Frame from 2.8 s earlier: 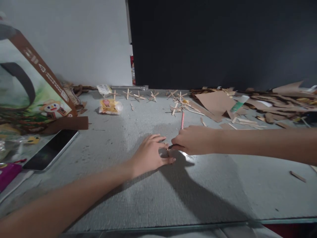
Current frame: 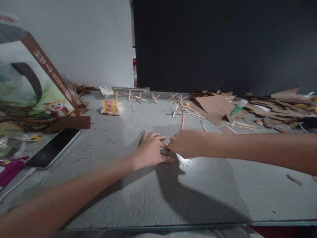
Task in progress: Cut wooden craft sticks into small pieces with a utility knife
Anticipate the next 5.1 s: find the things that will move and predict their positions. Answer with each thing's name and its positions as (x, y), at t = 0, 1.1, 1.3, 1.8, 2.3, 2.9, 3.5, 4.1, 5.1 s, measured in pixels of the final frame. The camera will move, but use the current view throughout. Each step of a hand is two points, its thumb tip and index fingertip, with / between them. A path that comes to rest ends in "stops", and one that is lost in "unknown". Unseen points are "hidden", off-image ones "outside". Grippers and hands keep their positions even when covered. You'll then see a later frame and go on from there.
yellow and black utility knife: hidden hidden hidden hidden hidden (194, 168) (192, 174) (191, 174) (193, 167)
flat wooden craft stick: (167, 150) (166, 149) (167, 150) (168, 150) (167, 149) (168, 145) (168, 145) stops
left hand: (175, 162)/(169, 155) (173, 163)/(167, 155) (175, 160)/(170, 152) (175, 160)/(168, 154) (176, 159)/(170, 145) (170, 153)/(171, 137) (168, 152)/(169, 136) (169, 152)/(168, 135) (170, 149)/(167, 134)
right hand: (181, 149)/(172, 151) (179, 151)/(172, 152) (179, 151)/(174, 153) (178, 156)/(185, 159) unknown

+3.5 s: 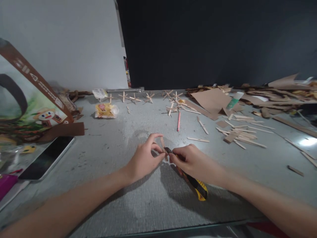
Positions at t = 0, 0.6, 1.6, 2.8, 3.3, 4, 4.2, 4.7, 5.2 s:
yellow and black utility knife: (188, 175) (188, 175) (188, 168) (188, 161) (190, 152) (192, 164) (192, 156) (188, 145) (188, 145)
flat wooden craft stick: (163, 146) (163, 146) (161, 145) (161, 161) (166, 146) (164, 155) (165, 157) (172, 160) (172, 159)
left hand: (164, 154)/(164, 137) (164, 153)/(163, 136) (165, 150)/(162, 135) (168, 154)/(164, 161) (160, 143)/(162, 152) (161, 147)/(164, 149) (167, 164)/(170, 155) (168, 173)/(175, 162) (168, 172)/(174, 161)
right hand: (169, 157)/(178, 169) (169, 157)/(177, 169) (167, 147)/(171, 158) (164, 145)/(175, 152) (170, 134)/(183, 146) (170, 156)/(182, 161) (176, 145)/(179, 151) (179, 150)/(180, 151) (180, 150)/(179, 151)

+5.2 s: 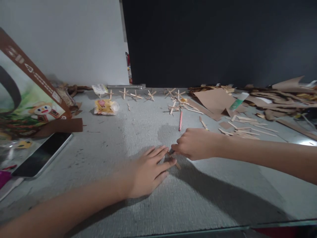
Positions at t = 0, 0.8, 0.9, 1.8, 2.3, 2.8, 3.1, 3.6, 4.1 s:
yellow and black utility knife: (189, 145) (191, 141) (192, 141) (198, 152) (195, 160) (195, 161) (196, 165) (196, 171) (197, 172)
left hand: (168, 173)/(175, 162) (169, 174)/(175, 161) (169, 173)/(175, 161) (173, 177)/(177, 163) (172, 173)/(175, 165) (175, 178)/(174, 159) (180, 181)/(175, 159) (176, 180)/(170, 157) (176, 177)/(171, 157)
right hand: (181, 150)/(180, 151) (182, 153)/(182, 152) (181, 154)/(182, 154) (181, 159)/(184, 161) (183, 160)/(182, 161) (182, 160)/(182, 161) (183, 161)/(182, 162) (187, 164)/(183, 164) (185, 163)/(183, 163)

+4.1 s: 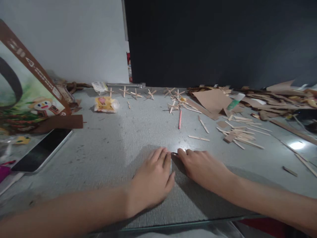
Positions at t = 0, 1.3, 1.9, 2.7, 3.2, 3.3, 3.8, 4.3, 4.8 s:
yellow and black utility knife: (195, 167) (195, 167) (195, 165) (195, 166) (197, 161) (198, 160) (203, 159) (201, 147) (194, 135)
left hand: (175, 172)/(171, 154) (174, 172)/(171, 153) (174, 171)/(170, 154) (174, 171)/(171, 154) (174, 171)/(171, 154) (174, 172)/(170, 154) (174, 171)/(170, 153) (167, 159)/(169, 159) (161, 150)/(158, 155)
right hand: (184, 160)/(182, 160) (185, 161)/(181, 160) (188, 158)/(184, 159) (185, 159)/(183, 160) (187, 156)/(184, 159) (186, 155)/(183, 161) (178, 155)/(183, 164) (178, 137)/(187, 148) (181, 134)/(184, 138)

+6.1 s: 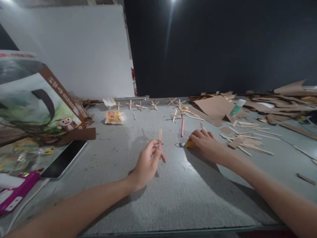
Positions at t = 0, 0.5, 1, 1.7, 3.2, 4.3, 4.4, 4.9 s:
yellow and black utility knife: (193, 143) (183, 150) (184, 151) (183, 151) (194, 149) stops
flat wooden craft stick: (160, 142) (160, 142) (162, 144) (162, 144) (161, 142) (166, 144) (167, 145) (168, 148)
thin wooden craft stick: (198, 142) (198, 142) (198, 142) (198, 142) (198, 142) (171, 148) stops
left hand: (162, 145)/(164, 146) (162, 146)/(162, 146) (163, 148)/(164, 149) (163, 149)/(165, 149) (163, 144)/(159, 148) (168, 151)/(167, 148) (167, 152)/(167, 148) (167, 153)/(170, 151)
right hand: (191, 143)/(189, 142) (180, 152)/(175, 147) (180, 153)/(176, 149) (179, 152)/(178, 151) (198, 133)/(199, 134) (168, 150)/(177, 162) (169, 150)/(177, 163) (170, 152)/(175, 164)

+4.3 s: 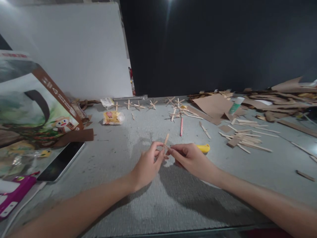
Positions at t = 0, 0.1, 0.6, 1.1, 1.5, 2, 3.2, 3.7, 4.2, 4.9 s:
flat wooden craft stick: (165, 144) (165, 145) (166, 148) (167, 149) (166, 147) (168, 150) (166, 150) (168, 151) (165, 146) (149, 141)
thin wooden craft stick: (169, 149) (169, 149) (169, 151) (169, 152) (169, 152) (168, 153) (165, 150) (168, 151) (170, 148) (157, 151)
left hand: (166, 151)/(166, 148) (165, 152)/(166, 148) (166, 153)/(169, 151) (165, 154)/(170, 152) (166, 154)/(169, 148) (166, 157)/(171, 148) (166, 157)/(172, 148) (172, 156)/(169, 150) (165, 149)/(162, 153) (153, 139)/(147, 148)
right hand: (167, 150)/(176, 162) (167, 151)/(176, 164) (168, 152)/(174, 164) (170, 153)/(175, 164) (169, 153)/(174, 164) (169, 153)/(173, 164) (167, 154)/(174, 168) (171, 152)/(167, 148) (173, 146)/(170, 145) (193, 147)/(191, 149)

